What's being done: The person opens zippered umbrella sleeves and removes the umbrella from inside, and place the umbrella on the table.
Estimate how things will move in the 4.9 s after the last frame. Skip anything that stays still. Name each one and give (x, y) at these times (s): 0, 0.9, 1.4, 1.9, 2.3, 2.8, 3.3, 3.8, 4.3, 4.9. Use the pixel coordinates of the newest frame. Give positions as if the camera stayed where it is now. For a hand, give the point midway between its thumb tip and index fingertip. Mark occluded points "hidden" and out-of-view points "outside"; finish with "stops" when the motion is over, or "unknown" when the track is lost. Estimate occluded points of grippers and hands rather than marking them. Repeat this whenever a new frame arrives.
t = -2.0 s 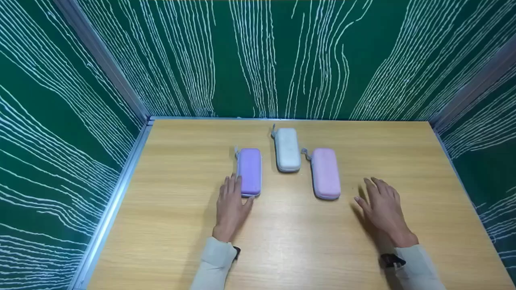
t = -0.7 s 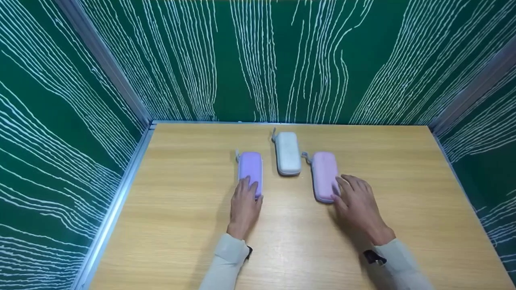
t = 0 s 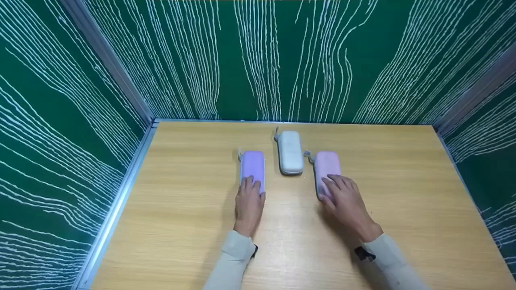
right hand: (332, 186) (317, 183) (312, 184) (306, 183) (302, 179) (295, 174) (290, 170) (290, 167) (286, 164) (284, 163)

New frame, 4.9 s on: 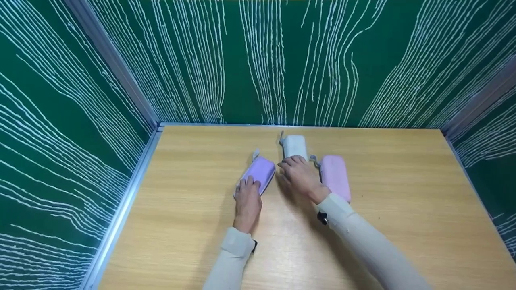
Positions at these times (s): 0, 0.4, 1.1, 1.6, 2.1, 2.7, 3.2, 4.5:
left hand: (269, 188) (267, 190) (265, 190) (263, 192) stops
right hand: (290, 168) (290, 167) (290, 164) (286, 163) (282, 162) (278, 164) stops

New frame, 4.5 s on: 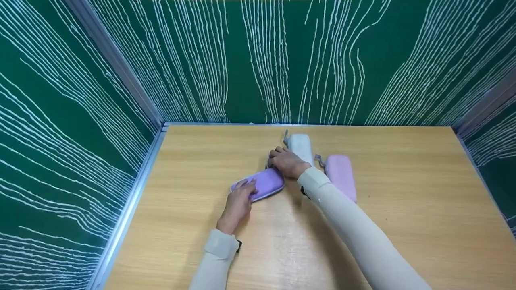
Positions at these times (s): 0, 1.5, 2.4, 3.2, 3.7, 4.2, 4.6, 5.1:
right hand: (282, 166) (295, 171) (298, 176) (297, 183) (296, 183) (295, 182) (293, 184) (291, 185)

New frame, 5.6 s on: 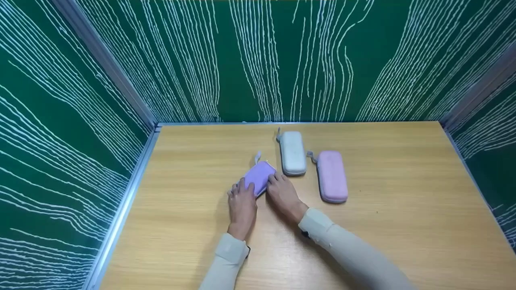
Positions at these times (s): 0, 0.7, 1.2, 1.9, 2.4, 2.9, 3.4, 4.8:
right hand: (281, 183) (279, 184) (280, 184) (280, 187) (280, 187) (280, 187) (280, 189) (283, 194)

